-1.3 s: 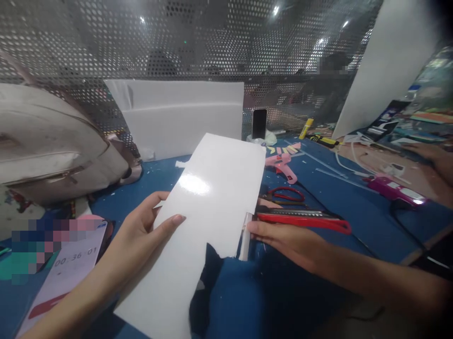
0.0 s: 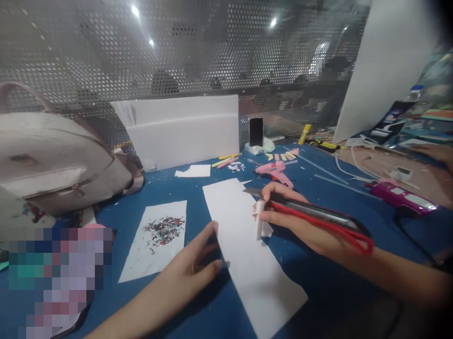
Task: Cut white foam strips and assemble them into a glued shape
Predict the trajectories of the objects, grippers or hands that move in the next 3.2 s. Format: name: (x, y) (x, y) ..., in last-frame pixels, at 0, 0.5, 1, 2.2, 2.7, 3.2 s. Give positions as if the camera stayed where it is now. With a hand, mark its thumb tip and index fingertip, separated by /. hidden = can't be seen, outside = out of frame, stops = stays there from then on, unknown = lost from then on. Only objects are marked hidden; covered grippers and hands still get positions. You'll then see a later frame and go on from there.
red utility knife: (315, 219) (256, 231) (255, 222) (249, 241) (237, 277) (227, 277)
shorter white foam strip: (259, 220) (217, 244) (219, 225) (212, 250) (205, 279) hidden
longer white foam strip: hidden (145, 307) (145, 307) (151, 294) (160, 309) (171, 329)
left hand: (224, 258)/(218, 222) (217, 237)/(211, 255) (207, 185)/(202, 194) (157, 299)/(153, 285) unknown
right hand: (260, 214)/(270, 204) (216, 245)/(222, 222) (223, 224)/(229, 211) (215, 245)/(218, 229) (211, 281)/(204, 261) (213, 289)/(201, 263)

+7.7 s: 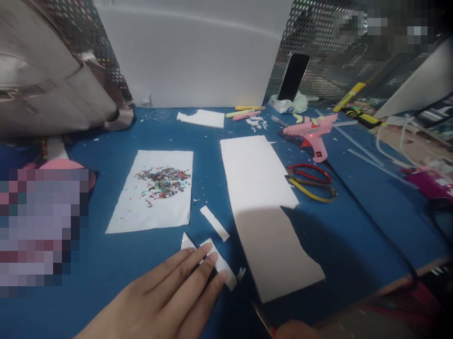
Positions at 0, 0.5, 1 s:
left hand: (199, 305)/(223, 276) (209, 319)/(226, 282) (199, 325)/(224, 284)

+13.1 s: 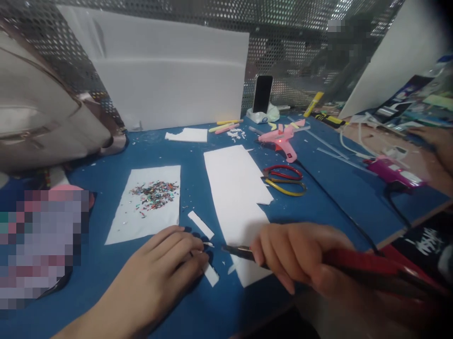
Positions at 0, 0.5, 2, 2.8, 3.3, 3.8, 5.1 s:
red utility knife: (340, 264) (258, 193) (268, 187) stops
longer white foam strip: (209, 271) (209, 272) hidden hidden (190, 253) (198, 260) (193, 253)
small white foam scraps: (231, 268) (231, 268) (208, 244) hidden hidden hidden hidden
right hand: (324, 291)/(331, 292) (258, 201)/(254, 191) (210, 243)/(214, 238) (220, 134)/(217, 135) (211, 252)/(205, 248) (215, 260)/(215, 260) (220, 224)/(214, 234)

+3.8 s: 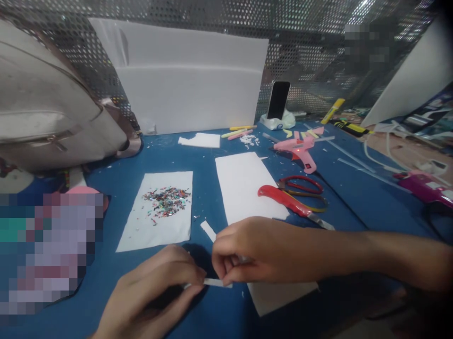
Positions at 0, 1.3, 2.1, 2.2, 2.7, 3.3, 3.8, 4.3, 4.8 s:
shorter white foam strip: (209, 231) (213, 237) (210, 242) (210, 242) (220, 263) (220, 273) (217, 269) stops
longer white foam strip: (212, 282) (206, 272) (202, 271) (203, 271) (203, 271) (209, 274) stops
left hand: (195, 281)/(200, 291) (197, 270)/(205, 249) (187, 254)/(201, 247) (199, 282)/(200, 248) (202, 305)/(199, 248) (208, 298)/(207, 253) (206, 297)/(204, 252) (206, 298)/(204, 250) (204, 300)/(199, 250)
right hand: (230, 284)/(231, 284) (235, 241)/(229, 252) (225, 240)/(222, 243) (224, 240)/(221, 242) (223, 256)/(217, 263) (222, 260)/(214, 267) (225, 257)/(218, 264) (224, 254)/(219, 262) (318, 329)/outside

